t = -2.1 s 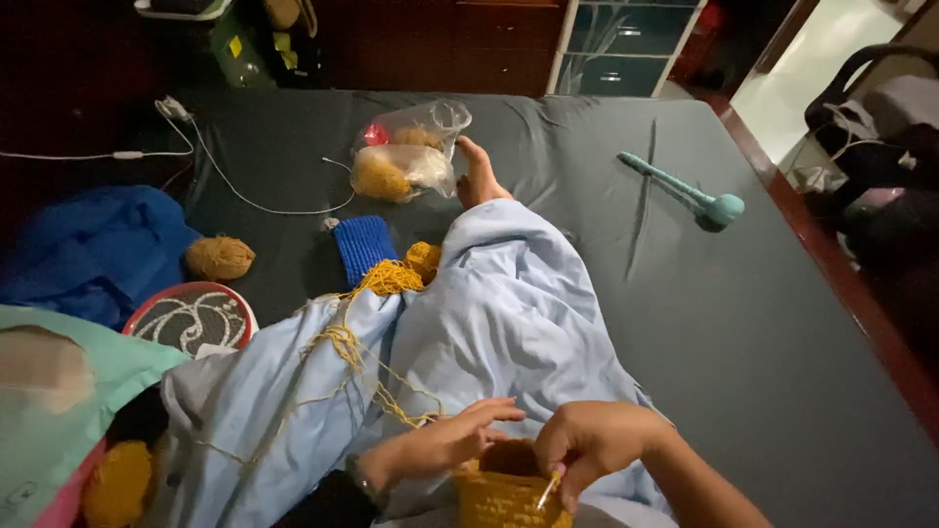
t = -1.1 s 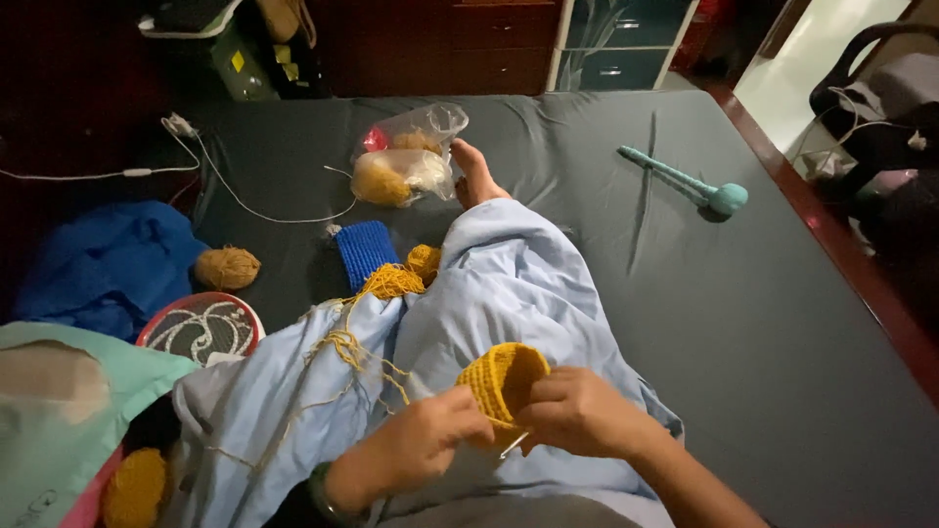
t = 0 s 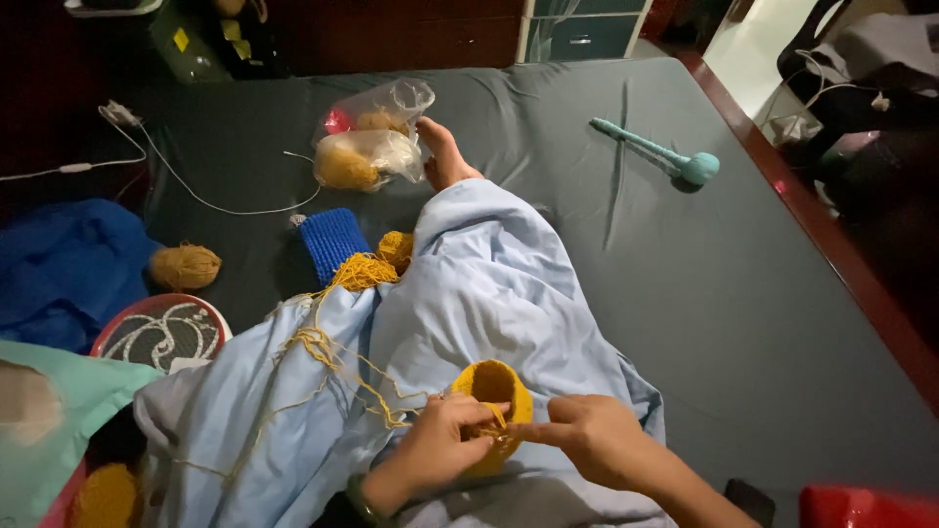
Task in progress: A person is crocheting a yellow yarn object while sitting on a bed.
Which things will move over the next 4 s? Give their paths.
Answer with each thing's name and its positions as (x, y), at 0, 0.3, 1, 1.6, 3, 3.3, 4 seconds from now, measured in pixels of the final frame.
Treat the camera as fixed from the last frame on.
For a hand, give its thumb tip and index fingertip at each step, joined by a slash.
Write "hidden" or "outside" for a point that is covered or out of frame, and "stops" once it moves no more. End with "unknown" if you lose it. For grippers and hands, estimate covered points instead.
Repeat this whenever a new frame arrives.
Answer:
yellow crocheted pouch: (491, 408) (489, 404) (480, 407) (490, 396) (495, 446) (494, 446) (492, 453)
metal crochet hook: (502, 431) (508, 425) (504, 410) hidden (531, 439) (536, 451) (532, 456)
left hand: (491, 437)/(512, 414) (494, 435)/(514, 411) (505, 431)/(489, 387) (492, 429)/(513, 400) (487, 456)/(530, 381) (486, 466)/(550, 413) (491, 472)/(525, 449)
right hand: (569, 428)/(509, 430) (573, 438)/(513, 428) (519, 437)/(522, 424) (574, 454)/(527, 429) (573, 436)/(551, 440) (571, 444)/(559, 449) (552, 457)/(549, 455)

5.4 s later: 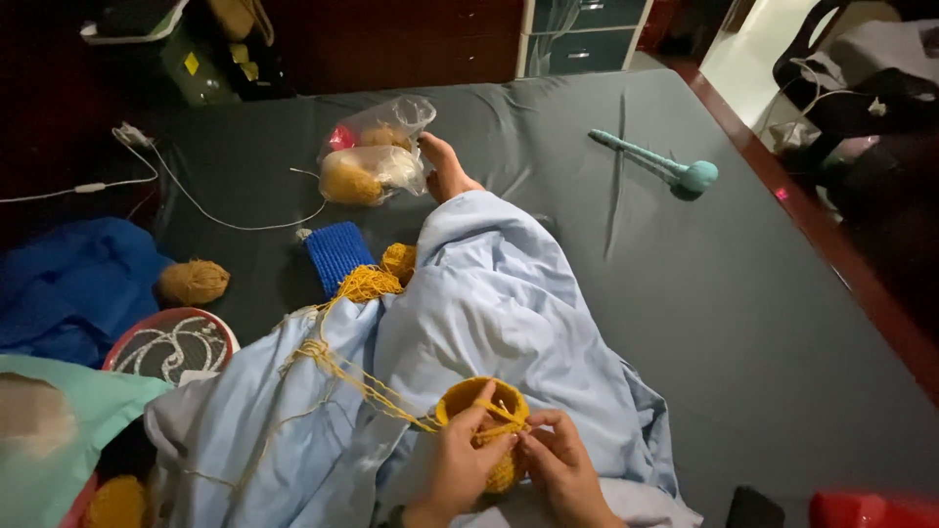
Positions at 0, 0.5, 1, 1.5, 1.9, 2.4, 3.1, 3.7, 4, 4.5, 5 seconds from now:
yellow crocheted pouch: (486, 425) (486, 422) (489, 426) (496, 453) (498, 449) (497, 460) (476, 413) (475, 423) (479, 423) (486, 415) (498, 443)
metal crochet hook: (512, 417) (527, 439) (517, 424) (532, 441) (533, 450) (529, 455) hidden hidden (521, 439) (521, 425) (530, 442)
left hand: (512, 435)/(495, 379) (486, 440)/(507, 391) (524, 456)/(500, 380) (489, 464)/(485, 455) (480, 470)/(540, 441) (499, 479)/(521, 459) (505, 449)/(519, 400) (508, 439)/(496, 382) (487, 446)/(468, 442) (524, 460)/(515, 402) (495, 460)/(485, 449)
right hand: (527, 439)/(528, 425) (550, 450)/(555, 459) (534, 450)/(521, 429) (554, 444)/(545, 436) (577, 438)/(556, 447) (549, 463)/(533, 441) (574, 456)/(522, 441) (522, 440)/(523, 435) (552, 446)/(539, 443) (536, 448)/(524, 429) (545, 453)/(545, 441)

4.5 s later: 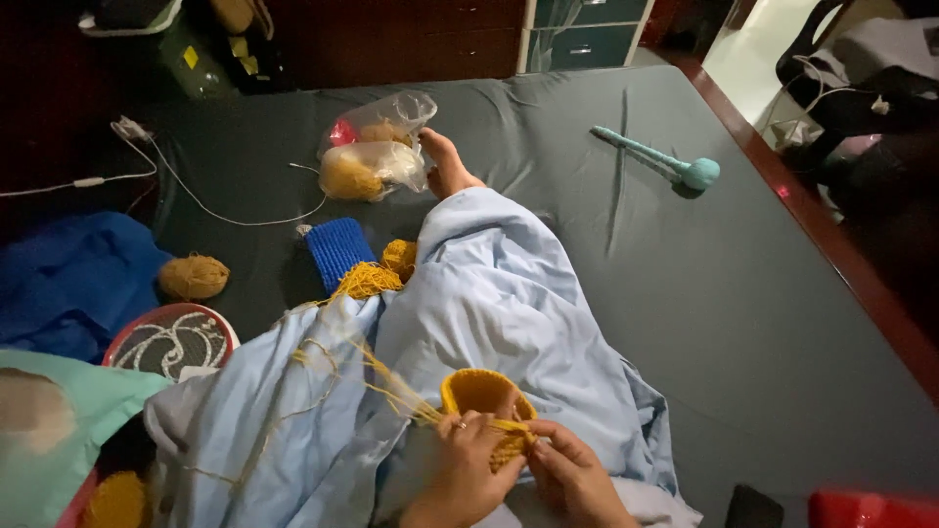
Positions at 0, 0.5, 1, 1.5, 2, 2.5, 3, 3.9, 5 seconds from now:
yellow crocheted pouch: (486, 412) (498, 441) (495, 437) (497, 445) (497, 434) (486, 415) (479, 425) (481, 421) (504, 438)
metal crochet hook: (521, 422) (529, 440) (533, 444) (525, 445) (510, 442) hidden hidden (514, 422) (544, 462)
left hand: (524, 457)/(514, 400) (495, 458)/(484, 447) (486, 460)/(494, 450) (499, 461)/(493, 448) (501, 450)/(485, 446) (506, 445)/(521, 391) (515, 441)/(498, 377) (512, 452)/(508, 386) (498, 474)/(547, 454)
right hand: (535, 445)/(524, 427) (544, 451)/(545, 438) (577, 436)/(555, 441) (552, 452)/(523, 440) (589, 457)/(522, 445) (572, 464)/(525, 440) (532, 443)/(526, 431) (534, 450)/(530, 439) (571, 459)/(570, 463)

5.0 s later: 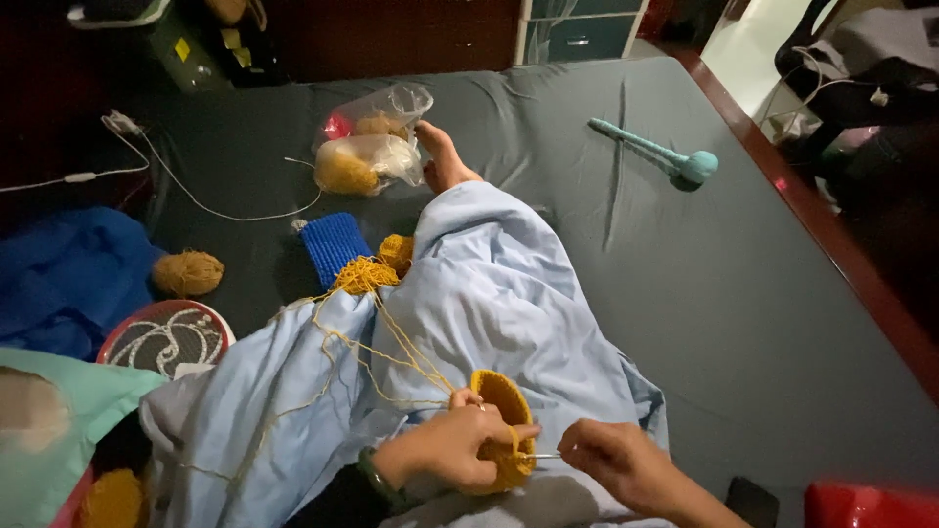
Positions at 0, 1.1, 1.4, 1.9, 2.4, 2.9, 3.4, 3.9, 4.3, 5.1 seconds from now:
yellow crocheted pouch: (500, 433) (484, 412) (479, 417) (487, 419) (491, 415) (499, 437) (500, 436) (497, 438) (481, 419) (476, 421)
metal crochet hook: (540, 456) (517, 417) (511, 407) (535, 443) (523, 423) (536, 434) (544, 446) (518, 436) (513, 432) (504, 424)
left hand: (494, 469)/(543, 448) (507, 447)/(502, 447) (516, 433)/(508, 378) (496, 440)/(522, 398) (518, 445)/(523, 433) (497, 452)/(530, 384) (487, 460)/(480, 444) (490, 452)/(501, 447) (499, 440)/(518, 401) (502, 439)/(506, 379)
right hand: (567, 453)/(566, 457) (560, 459)/(520, 437) (529, 438)/(531, 432) (563, 454)/(556, 455) (540, 450)/(533, 433) (571, 434)/(556, 434) (589, 433)/(569, 444) (551, 445)/(525, 435) (573, 454)/(518, 439) (526, 442)/(526, 432)

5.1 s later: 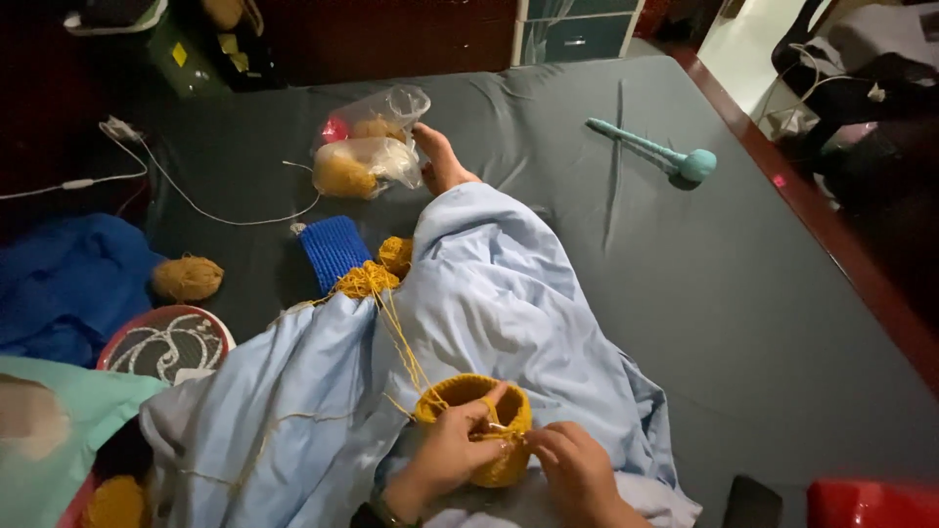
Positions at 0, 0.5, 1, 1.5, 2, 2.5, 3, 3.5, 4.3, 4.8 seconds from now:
yellow crocheted pouch: (478, 425) (495, 416) (499, 434) (503, 439) (500, 446) (491, 438) (479, 411) (484, 424) (492, 429) (502, 442)
metal crochet hook: (506, 428) (513, 429) (519, 430) (537, 439) (534, 452) (512, 451) (517, 438) (523, 425) (514, 424) (535, 435)
left hand: (505, 443)/(507, 383) (509, 457)/(541, 413) (508, 453)/(497, 449) (488, 464)/(542, 410) (502, 472)/(544, 420) (504, 458)/(517, 420) (511, 443)/(526, 397) (497, 437)/(489, 431) (512, 445)/(506, 368) (501, 466)/(543, 397)
right hand: (529, 446)/(529, 436) (541, 458)/(522, 433) (552, 444)/(546, 436) (582, 437)/(559, 438) (554, 458)/(536, 444) (573, 459)/(528, 452) (561, 452)/(522, 433) (560, 433)/(537, 425) (542, 441)/(541, 430) (578, 439)/(557, 434)

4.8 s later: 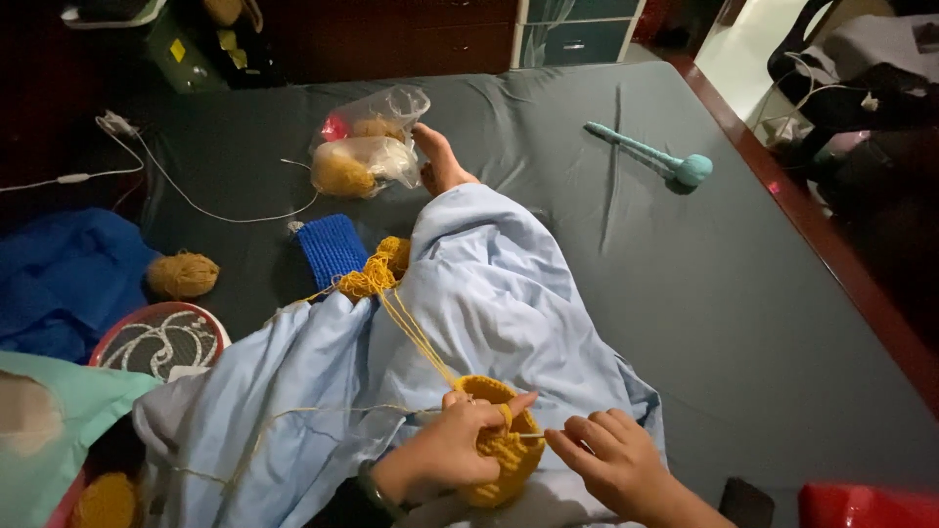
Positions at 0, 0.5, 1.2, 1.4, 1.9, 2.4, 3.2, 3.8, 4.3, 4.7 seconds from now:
yellow crocheted pouch: (497, 441) (495, 445) (475, 426) (472, 408) (480, 422) (491, 430) (499, 441) (501, 444) (497, 444) (488, 430)
metal crochet hook: (531, 434) (533, 450) (505, 440) (504, 436) (501, 427) (516, 447) (531, 432) (540, 454) (507, 453) (507, 436)
left hand: (497, 465)/(539, 396) (501, 473)/(544, 416) (497, 447)/(518, 409) (495, 441)/(520, 401) (506, 442)/(493, 439) (503, 454)/(529, 424) (493, 459)/(485, 449) (497, 473)/(489, 467) (501, 458)/(485, 463) (505, 455)/(516, 430)
right hand: (573, 438)/(553, 433) (556, 460)/(539, 443) (567, 455)/(512, 441) (564, 452)/(514, 432) (533, 451)/(522, 443) (543, 464)/(518, 431) (570, 435)/(548, 430) (566, 456)/(563, 455) (565, 466)/(521, 453) (569, 463)/(521, 445)

